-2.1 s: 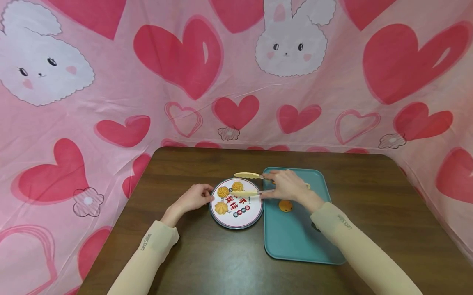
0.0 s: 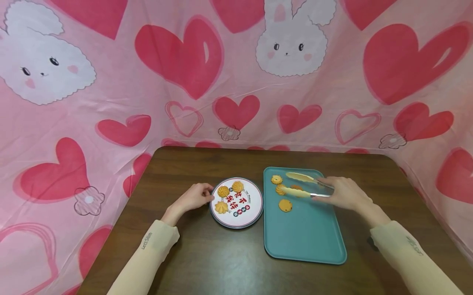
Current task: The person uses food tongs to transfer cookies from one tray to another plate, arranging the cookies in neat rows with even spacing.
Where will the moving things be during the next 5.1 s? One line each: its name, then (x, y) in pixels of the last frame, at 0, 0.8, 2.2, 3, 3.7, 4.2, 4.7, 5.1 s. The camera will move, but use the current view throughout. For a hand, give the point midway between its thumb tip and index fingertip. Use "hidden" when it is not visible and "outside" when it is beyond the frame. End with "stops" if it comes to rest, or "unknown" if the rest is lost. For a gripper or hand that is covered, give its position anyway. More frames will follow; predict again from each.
yellow-tipped metal tongs: (319, 189) (326, 196) (327, 193) (309, 185) (283, 187) (269, 192) (263, 196) (262, 197)
brown round cookie: (296, 188) (296, 188) (296, 186) (279, 182) (255, 187) (242, 194) (237, 198) (236, 199)
right hand: (316, 190) (324, 198) (324, 195) (307, 187) (281, 190) (266, 197) (260, 200) (259, 201)

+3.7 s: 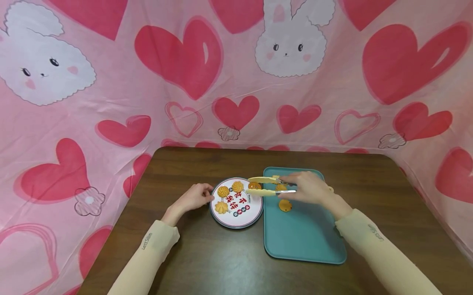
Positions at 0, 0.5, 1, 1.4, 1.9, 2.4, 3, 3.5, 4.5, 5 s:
yellow-tipped metal tongs: (283, 187) (269, 192) (263, 196) (262, 197) (262, 197) (262, 197) (263, 195) (279, 191) (313, 192) (321, 206)
brown round cookie: (255, 187) (242, 194) (237, 198) stops
right hand: (280, 190) (266, 197) (260, 200) (259, 201) (259, 201) (259, 200) (260, 199) (276, 194) (311, 196) (319, 209)

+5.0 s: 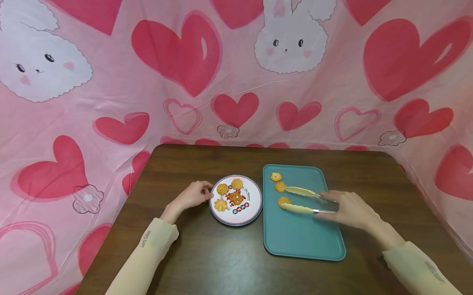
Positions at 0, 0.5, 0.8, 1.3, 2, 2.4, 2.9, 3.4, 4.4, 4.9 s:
yellow-tipped metal tongs: (321, 204) (320, 208) (319, 207) (320, 206) (320, 207) (317, 204) (306, 202) (286, 201) (268, 211) (267, 210)
chocolate chip cookie: (284, 202) (284, 202) (284, 202) (285, 201) (285, 202) (281, 200) (269, 200) (250, 202) (235, 214) (234, 213)
right hand: (319, 206) (318, 210) (317, 210) (318, 211) (318, 210) (315, 208) (302, 205) (283, 206) (264, 215) (262, 214)

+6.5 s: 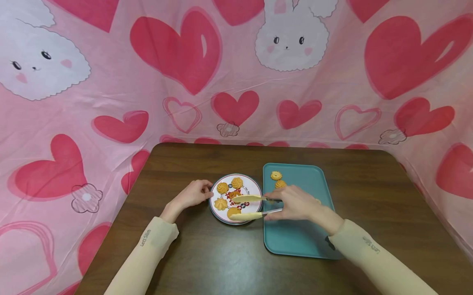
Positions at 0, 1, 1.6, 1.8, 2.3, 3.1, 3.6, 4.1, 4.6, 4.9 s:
yellow-tipped metal tongs: (269, 206) (293, 189) (308, 189) (312, 190) (313, 192) (313, 192) (313, 191) (313, 192) (312, 188) (307, 185)
right hand: (264, 211) (290, 192) (306, 191) (310, 192) (312, 195) (311, 195) (311, 195) (312, 196) (310, 192) (306, 188)

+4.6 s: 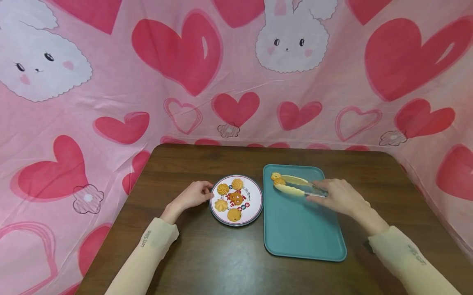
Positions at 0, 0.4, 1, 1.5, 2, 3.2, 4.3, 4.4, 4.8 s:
yellow-tipped metal tongs: (312, 189) (308, 186) (293, 187) (285, 189) (283, 190) (281, 190) (304, 177) stops
golden ridged cookie: (279, 182) (275, 180) (260, 185) (253, 189) (251, 191) stops
right hand: (311, 193) (306, 190) (290, 190) (282, 194) (279, 195) (276, 194) (301, 179) stops

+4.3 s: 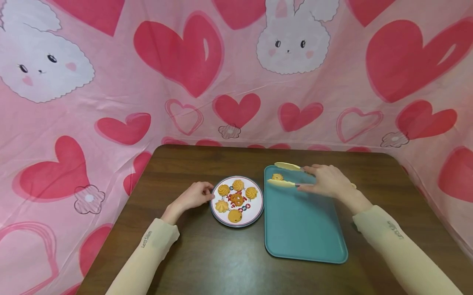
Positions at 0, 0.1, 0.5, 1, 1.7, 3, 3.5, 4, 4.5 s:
yellow-tipped metal tongs: (305, 178) (305, 178) (306, 181) (307, 181) (306, 182) (298, 186) (291, 196) (285, 204) (283, 205)
small pale yellow cookie: (277, 177) (277, 177) (277, 177) (277, 177) (278, 177) (266, 183) (258, 195) (253, 205) (252, 208)
right hand: (302, 180) (303, 180) (304, 182) (304, 183) (304, 186) (297, 190) (289, 200) (283, 209) (280, 210)

